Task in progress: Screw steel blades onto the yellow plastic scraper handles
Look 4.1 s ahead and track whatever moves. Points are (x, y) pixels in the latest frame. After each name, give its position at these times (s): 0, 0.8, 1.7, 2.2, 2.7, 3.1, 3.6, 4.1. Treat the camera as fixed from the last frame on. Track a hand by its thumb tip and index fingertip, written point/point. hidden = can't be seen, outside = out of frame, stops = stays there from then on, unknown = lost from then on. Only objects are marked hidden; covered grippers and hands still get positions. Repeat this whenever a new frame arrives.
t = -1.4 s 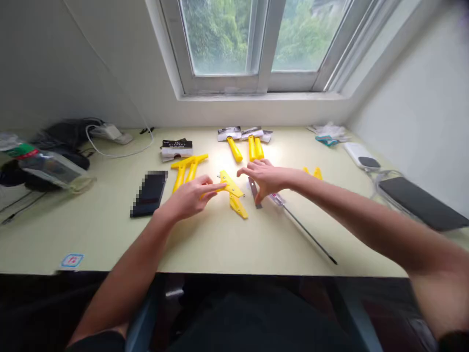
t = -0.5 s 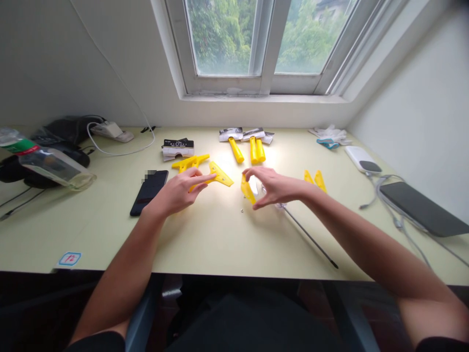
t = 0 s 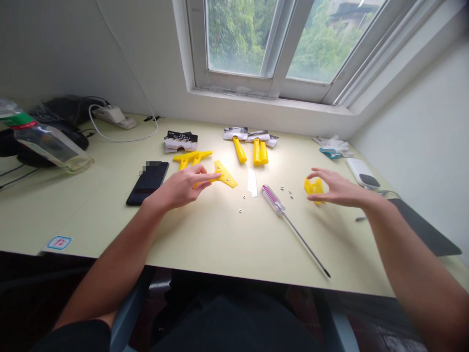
yellow scraper handle: (214, 177) (209, 171) (226, 176) (283, 172) (285, 166) (285, 166) (281, 166) (282, 169)
left hand: (209, 183)/(222, 176) (206, 179)/(217, 171) (220, 183)/(233, 176) (275, 178)/(285, 174) (275, 174)/(285, 169) (274, 174)/(283, 169) stops
right hand: (307, 197)/(306, 180) (239, 240)/(238, 204) (260, 179)/(253, 174) (292, 178)/(287, 174) (294, 174)/(291, 167) (294, 175)/(292, 166) (300, 172)/(296, 172) (298, 170)/(293, 169)

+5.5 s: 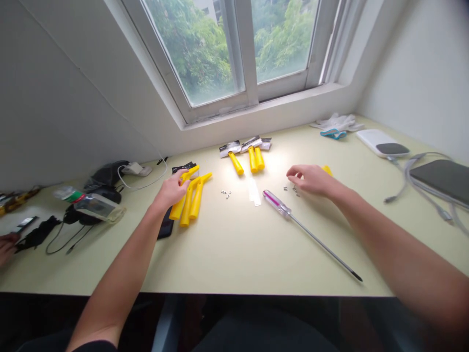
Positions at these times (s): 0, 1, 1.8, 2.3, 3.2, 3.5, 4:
yellow scraper handle: (181, 194) (190, 194) (188, 203) stops
yellow scraper handle: hidden (230, 160) (238, 198) (232, 164) (288, 113) (276, 124) (271, 131)
black and white cardboard sleeve: (230, 149) (227, 151) (239, 181) (232, 172) (186, 162) (184, 173) (202, 164)
steel blade: hidden hidden (235, 160) (236, 137) (313, 57) (293, 74) (278, 89)
left hand: (188, 181)/(188, 172) (190, 188)/(193, 186) (237, 205)/(244, 200) (227, 195)/(210, 173) (183, 166)/(175, 153) (181, 179)/(178, 177) (196, 167)/(193, 168)
right hand: (291, 179)/(288, 180) (221, 164)/(224, 161) (259, 163)/(256, 161) (246, 155)/(253, 159) (332, 79)/(339, 85) (313, 85)/(319, 97) (298, 100)/(305, 106)

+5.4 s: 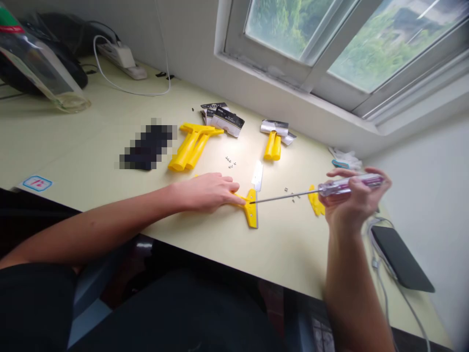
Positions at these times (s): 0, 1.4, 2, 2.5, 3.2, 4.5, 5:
screwdriver with clear purple handle: (315, 192) (312, 190) (320, 185) (304, 173) (304, 176) (318, 180) (319, 180)
right hand: (349, 180)/(370, 173) (351, 171)/(379, 157) (331, 161)/(350, 143) outside/(418, 155) outside/(407, 127) (356, 130)/(342, 149) (345, 154)/(329, 131)

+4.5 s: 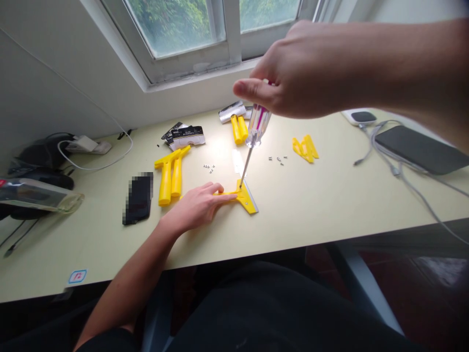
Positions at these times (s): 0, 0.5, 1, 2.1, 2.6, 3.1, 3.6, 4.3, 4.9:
screwdriver with clear purple handle: (252, 146) (255, 144) (265, 138) (257, 170) (258, 173) (265, 164) stops
right hand: (238, 91)/(262, 104) (260, 109)/(238, 99) (275, 87)/(275, 88) (249, 135)/(248, 120) (248, 131)/(271, 124) (268, 124)/(272, 105) (259, 111)/(273, 122) unknown

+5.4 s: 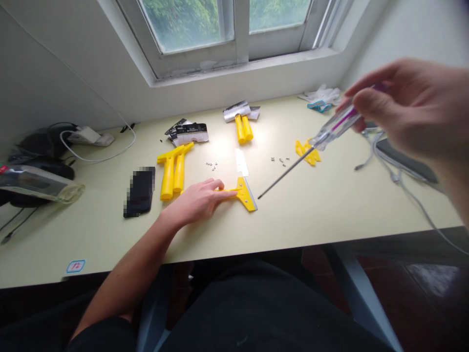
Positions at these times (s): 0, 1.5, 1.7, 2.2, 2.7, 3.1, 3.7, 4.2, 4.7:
yellow scraper handle: (231, 194) (218, 181) (218, 180) (215, 179) (216, 180) (216, 180) (203, 166) (199, 163) (198, 164)
screwdriver with clear purple handle: (309, 152) (230, 203) (230, 203) (230, 203) (230, 203) (230, 203) (231, 198) (257, 182) (267, 184)
steel blade: (251, 194) (242, 189) (246, 180) (244, 161) (237, 161) stops
yellow plastic clamp plate: hidden hidden (242, 183) (251, 166) (251, 167) (306, 149) stops
left hand: (223, 197)/(239, 195) (203, 189)/(225, 182) (204, 187)/(224, 181) (202, 186)/(223, 180) (202, 188)/(223, 180) (201, 186)/(223, 181) (190, 177)/(207, 164) (186, 176)/(204, 162) (186, 177)/(204, 163)
right hand: (351, 98)/(344, 95) (252, 211)/(240, 189) (252, 197)/(244, 177) (247, 173)/(243, 157) (256, 182)/(249, 165) (308, 155)/(301, 137) (227, 173)/(229, 164) (233, 159)/(229, 154) (265, 192)/(254, 176)

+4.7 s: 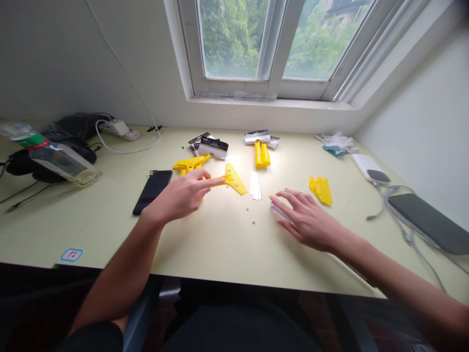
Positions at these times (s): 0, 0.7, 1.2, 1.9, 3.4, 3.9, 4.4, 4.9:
yellow scraper handle: (221, 180) (219, 176) (232, 188) (236, 190) (245, 200) (251, 204) (250, 205) (191, 170)
screwdriver with clear purple handle: (282, 214) (308, 240) stops
left hand: (206, 189)/(227, 179) (205, 186)/(222, 176) (218, 194)/(237, 186) (218, 197)/(241, 192) (226, 206)/(252, 203) (229, 208)/(258, 206) (231, 210)/(256, 208) (195, 173)/(195, 158)
right hand: (279, 222)/(268, 202) (222, 219)/(226, 192) (255, 185)/(250, 181) (252, 197)/(250, 186) (285, 180)/(282, 180) (265, 200)/(260, 189) (274, 185)/(271, 188) (292, 187)/(290, 191)

